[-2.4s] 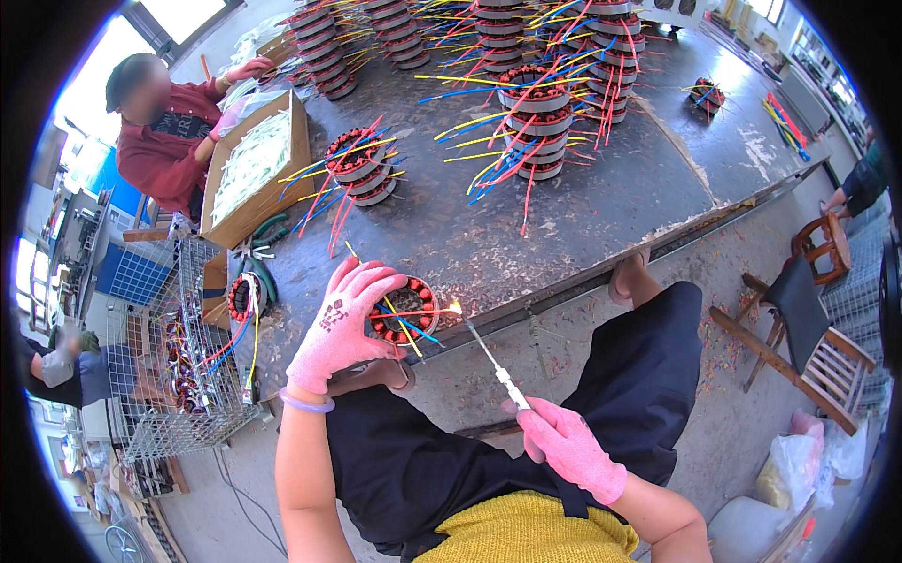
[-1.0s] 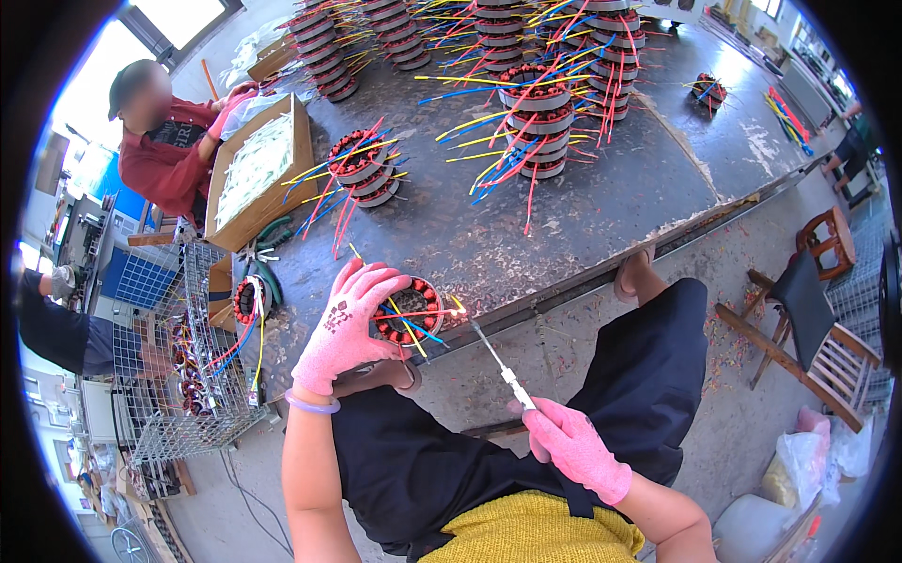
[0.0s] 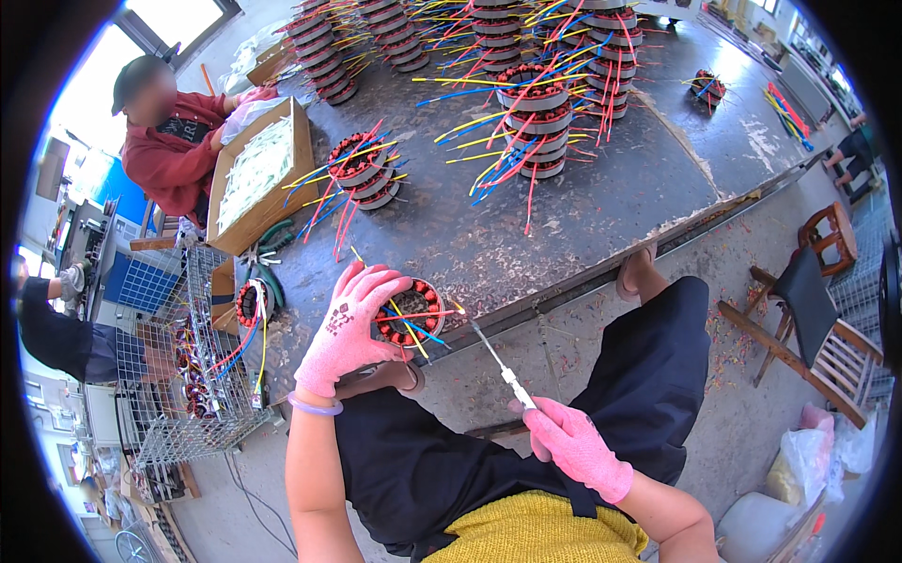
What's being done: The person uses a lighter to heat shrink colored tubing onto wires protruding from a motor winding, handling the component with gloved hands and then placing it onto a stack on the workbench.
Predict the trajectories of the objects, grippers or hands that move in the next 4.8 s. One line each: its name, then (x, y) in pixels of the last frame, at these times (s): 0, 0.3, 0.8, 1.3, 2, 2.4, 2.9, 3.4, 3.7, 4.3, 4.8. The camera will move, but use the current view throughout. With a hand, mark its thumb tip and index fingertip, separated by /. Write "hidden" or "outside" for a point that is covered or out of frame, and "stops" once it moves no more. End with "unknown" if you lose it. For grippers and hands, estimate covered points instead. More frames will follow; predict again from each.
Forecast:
thin gas torch with white handle: (513, 383) (517, 382) (572, 366) (596, 349) (606, 343) (627, 338) (620, 346) (546, 382) (536, 389) (522, 396) (516, 396)
red-wound stator with colored leads: (409, 312) (411, 313) (383, 282) (336, 144) stops
red-wound stator with colored leads: (533, 86) (533, 86) (533, 86) (533, 86) (533, 86) (528, 84) (447, 109) (400, 302) stops
left hand: (400, 353)/(409, 283) (406, 357)/(412, 279) (396, 322)/(373, 239) (353, 167)/(322, 122) (355, 114)/(338, 82) (549, 120)/(523, 68) (477, 159)/(434, 72) (424, 339)/(396, 260) (425, 339)/(403, 260) (417, 341)/(400, 261) (414, 340)/(400, 260)
right hand: (528, 414)/(511, 407) (534, 413)/(514, 410) (582, 397)/(559, 392) (606, 380)/(605, 405) (617, 378)/(591, 371) (638, 372)/(613, 368) (626, 383)/(599, 366) (563, 413)/(540, 409) (550, 419)/(533, 414) (537, 425)/(520, 422) (533, 426)/(517, 423)

